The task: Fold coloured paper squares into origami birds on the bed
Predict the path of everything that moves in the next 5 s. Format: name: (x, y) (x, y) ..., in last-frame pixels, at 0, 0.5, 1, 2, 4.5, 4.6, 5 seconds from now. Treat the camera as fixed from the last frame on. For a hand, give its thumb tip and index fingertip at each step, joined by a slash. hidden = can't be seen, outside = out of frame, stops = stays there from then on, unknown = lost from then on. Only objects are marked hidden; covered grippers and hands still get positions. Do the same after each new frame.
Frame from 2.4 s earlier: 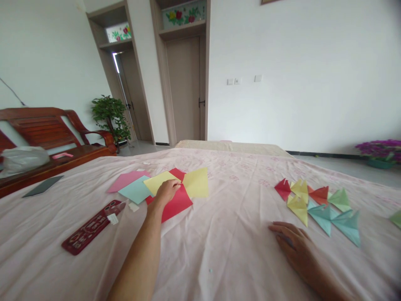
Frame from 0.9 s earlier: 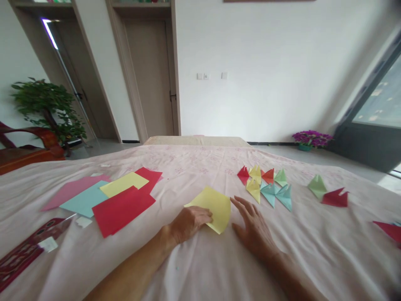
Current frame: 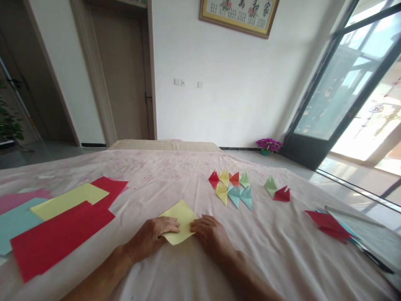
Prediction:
yellow paper square: (179, 222) (180, 219) (180, 227) (178, 223) (87, 198) stops
light blue paper square: (17, 222) (17, 222) (17, 222) (17, 222) outside outside (133, 197)
left hand: (175, 237)/(180, 232) (170, 232)/(179, 231) (173, 243)/(184, 224) (169, 238)/(177, 216) outside outside (138, 218)/(141, 216)
right hand: (193, 232)/(188, 233) (194, 229)/(191, 233) (193, 237)/(187, 228) (189, 242)/(186, 219) unknown

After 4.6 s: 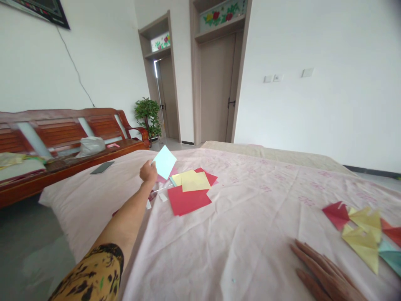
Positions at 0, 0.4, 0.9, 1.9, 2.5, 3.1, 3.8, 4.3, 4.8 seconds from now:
light blue paper square: (164, 162) (250, 199) (284, 239) (298, 229) (294, 232) (292, 230) stops
left hand: (158, 165)/(154, 162) (237, 217)/(239, 216) (287, 275)/(295, 280) (273, 245)/(271, 249) (263, 241)/(259, 244) (262, 239)/(266, 232) (259, 239)/(266, 237) (260, 236)/(265, 235) (263, 234)/(266, 235)
right hand: (302, 276)/(292, 250) (308, 272)/(304, 242) (303, 284)/(287, 254) (315, 269)/(306, 263) (311, 258)/(323, 276) (309, 260)/(301, 252) (311, 258)/(302, 256) stops

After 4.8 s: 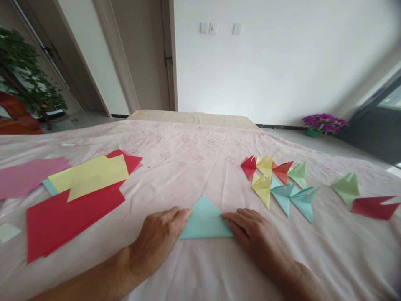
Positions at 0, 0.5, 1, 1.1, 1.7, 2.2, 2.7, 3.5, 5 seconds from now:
light blue paper square: (204, 221) (204, 221) (207, 220) (207, 220) (204, 219) (205, 225) (204, 231) (205, 225) (215, 244)
left hand: (185, 220)/(190, 217) (180, 221)/(189, 217) (189, 233)/(204, 227) (187, 238)/(204, 227) (189, 254)/(210, 236) (176, 253)/(198, 237) (139, 262)/(169, 237) (186, 242)/(190, 206) (197, 248)/(201, 252)
right hand: (228, 222)/(222, 220) (228, 222)/(221, 219) (227, 226)/(222, 219) (227, 225)/(223, 218) (224, 237)/(220, 233) (230, 265)/(209, 247) (269, 270)/(241, 248) (244, 243)/(234, 221) (242, 251)/(228, 245)

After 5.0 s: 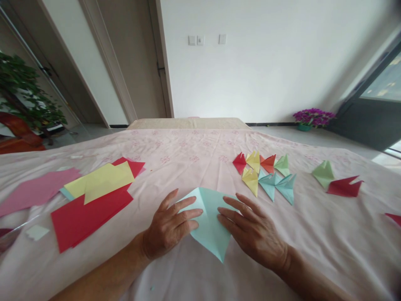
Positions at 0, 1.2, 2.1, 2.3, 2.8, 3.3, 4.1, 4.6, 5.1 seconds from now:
light blue paper square: (208, 221) (210, 208) (207, 209) (207, 208) (207, 208) (207, 208) (208, 209) (204, 207) (208, 208)
left hand: (194, 223)/(198, 227) (193, 208)/(187, 215) (188, 210)/(188, 214) (188, 210)/(188, 215) (188, 208)/(188, 213) (188, 209)/(188, 213) (196, 221)/(202, 219) (192, 235)/(208, 220) (186, 234)/(206, 220)
right hand: (229, 224)/(219, 222) (227, 211)/(221, 198) (224, 208)/(216, 204) (224, 207)/(216, 204) (225, 206)/(217, 204) (224, 207)/(218, 208) (223, 210)/(219, 205) (222, 216)/(213, 210) (223, 239)/(213, 218)

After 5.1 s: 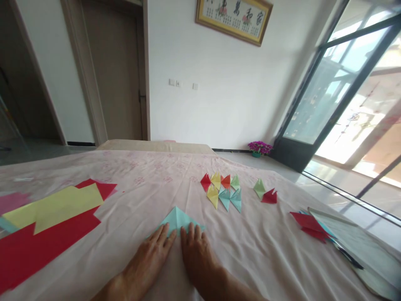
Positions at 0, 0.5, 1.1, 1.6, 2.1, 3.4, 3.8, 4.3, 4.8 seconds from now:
light blue paper square: (177, 221) (177, 224) (176, 224) (174, 224) (171, 233) (176, 229) (177, 235) stops
left hand: (155, 247)/(175, 232) (140, 253)/(165, 238) (117, 263)/(145, 242) (155, 238)/(160, 209) (154, 231)/(157, 242) (157, 230)/(159, 235) (160, 232)/(150, 245) (155, 236)/(161, 219) (157, 233)/(163, 219)
right hand: (188, 247)/(181, 230) (202, 245)/(192, 228) (226, 242)/(209, 228) (201, 234)/(193, 213) (199, 264)/(175, 249) (189, 224)/(192, 237) (195, 236)/(195, 211) (191, 239)/(186, 234) (191, 237)/(186, 232)

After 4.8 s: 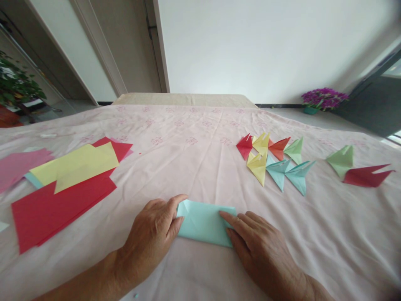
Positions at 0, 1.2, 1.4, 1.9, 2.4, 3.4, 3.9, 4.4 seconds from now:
light blue paper square: (206, 223) (206, 222) (206, 222) (206, 222) (208, 224) (205, 229) (206, 235) (206, 234)
left hand: (180, 216)/(187, 198) (179, 216)/(188, 207) (180, 216)/(188, 207) (180, 215)/(190, 210) (188, 221)/(194, 220) (173, 256)/(197, 246) (140, 262)/(178, 251) (133, 268)/(171, 250)
right hand: (230, 231)/(220, 218) (231, 228)/(220, 216) (231, 227)/(220, 214) (230, 227)/(220, 215) (232, 227)/(219, 208) (246, 265)/(202, 255) (281, 279)/(233, 266) (289, 270)/(247, 253)

